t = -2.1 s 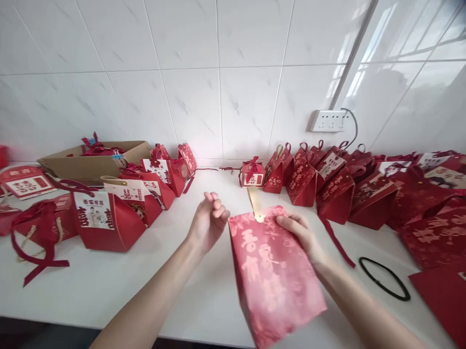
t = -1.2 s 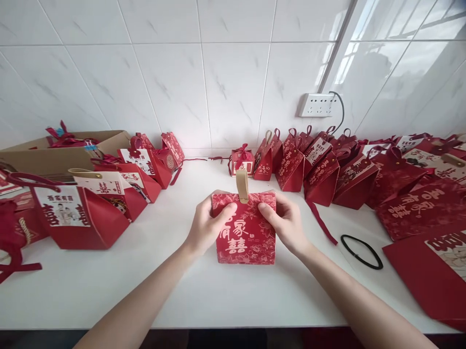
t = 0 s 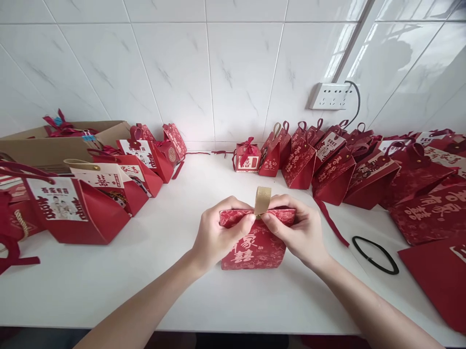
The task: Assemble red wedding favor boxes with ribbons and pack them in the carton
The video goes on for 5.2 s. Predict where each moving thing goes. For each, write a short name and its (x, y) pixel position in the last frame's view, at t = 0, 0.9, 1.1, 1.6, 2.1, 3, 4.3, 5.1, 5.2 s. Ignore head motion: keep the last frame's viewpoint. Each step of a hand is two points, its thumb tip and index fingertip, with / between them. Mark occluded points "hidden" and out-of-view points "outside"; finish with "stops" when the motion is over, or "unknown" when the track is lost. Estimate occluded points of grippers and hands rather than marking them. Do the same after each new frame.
red floral favor box with gold strap: (255, 240) (265, 253) (253, 268) outside hidden hidden (335, 308) (287, 286) (287, 286)
left hand: (253, 214)/(252, 219) (262, 272)/(242, 224) (253, 294)/(228, 243) unknown
right hand: (261, 213)/(263, 215) (290, 210)/(297, 184) (283, 274)/(309, 221) unknown

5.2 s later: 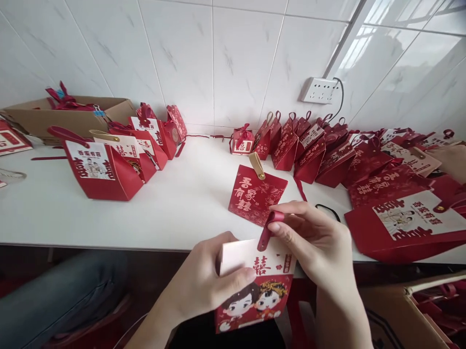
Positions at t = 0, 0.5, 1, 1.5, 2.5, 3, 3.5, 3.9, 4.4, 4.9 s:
red floral favor box with gold strap: (256, 196) (256, 196) (256, 196) (256, 196) (268, 193) (285, 168) (288, 150) stops
cartoon couple favor box with red ribbon: (255, 284) (247, 283) (243, 269) (242, 252) (222, 191) (261, 182) (274, 186) (280, 167) (278, 158) (266, 176)
left hand: (254, 265)/(252, 257) (255, 240)/(244, 251) (236, 223)/(228, 241) (228, 228)/(227, 234) (219, 211)/(214, 196) (245, 201)/(251, 178) (247, 190)/(246, 169) (286, 156)/(277, 152) (304, 138)/(305, 95) (285, 151)/(280, 151)
right hand: (269, 225)/(269, 215) (253, 213)/(259, 202) (266, 259)/(272, 230) (269, 249)/(273, 227) (277, 205)/(285, 195) (284, 178)/(288, 171) (290, 173)/(286, 170) (290, 167)/(293, 158) (455, 44)/outside (276, 169)/(273, 168)

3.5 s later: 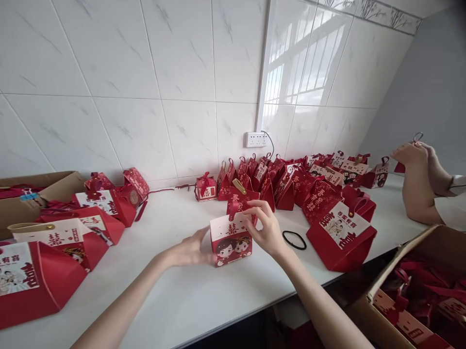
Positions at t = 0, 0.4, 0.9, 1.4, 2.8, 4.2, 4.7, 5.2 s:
cartoon couple favor box with red ribbon: (232, 240) (225, 229) (223, 220) (225, 229) (225, 232) (228, 233) (229, 234) (231, 231)
left hand: (216, 245)/(214, 220) (239, 205)/(234, 200) (239, 198)/(230, 170) (237, 201)/(235, 200) (233, 204)/(231, 202) (231, 214)/(228, 213) (224, 217)/(219, 215) (227, 215)/(219, 212)
right hand: (249, 217)/(245, 215) (247, 212)/(245, 205) (294, 136)/(316, 117) (237, 216)/(233, 216) (237, 214)/(233, 218) (238, 214)/(234, 213) (237, 215)/(232, 217) unknown

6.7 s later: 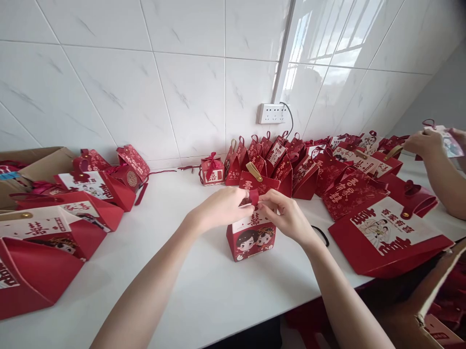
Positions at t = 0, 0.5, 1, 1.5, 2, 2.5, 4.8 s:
right hand: (261, 205)/(257, 207) (262, 205)/(261, 211) (261, 205)/(257, 210) (260, 205)/(259, 212) (258, 205)/(262, 216) (262, 208)/(271, 216) (253, 269)/(273, 246)

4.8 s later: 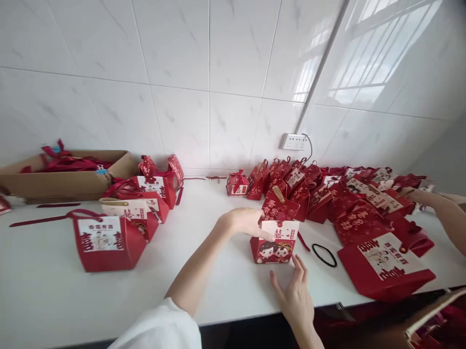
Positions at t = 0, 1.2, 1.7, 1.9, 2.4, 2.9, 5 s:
cartoon couple favor box with red ribbon: hidden (269, 260) (269, 256) (269, 256) (287, 294) (267, 289) hidden
right hand: (272, 269)/(289, 254) (268, 291)/(275, 269) (275, 295)/(286, 265) (265, 282)/(281, 261) (322, 302)/(299, 280) (288, 255)/(263, 256) unknown

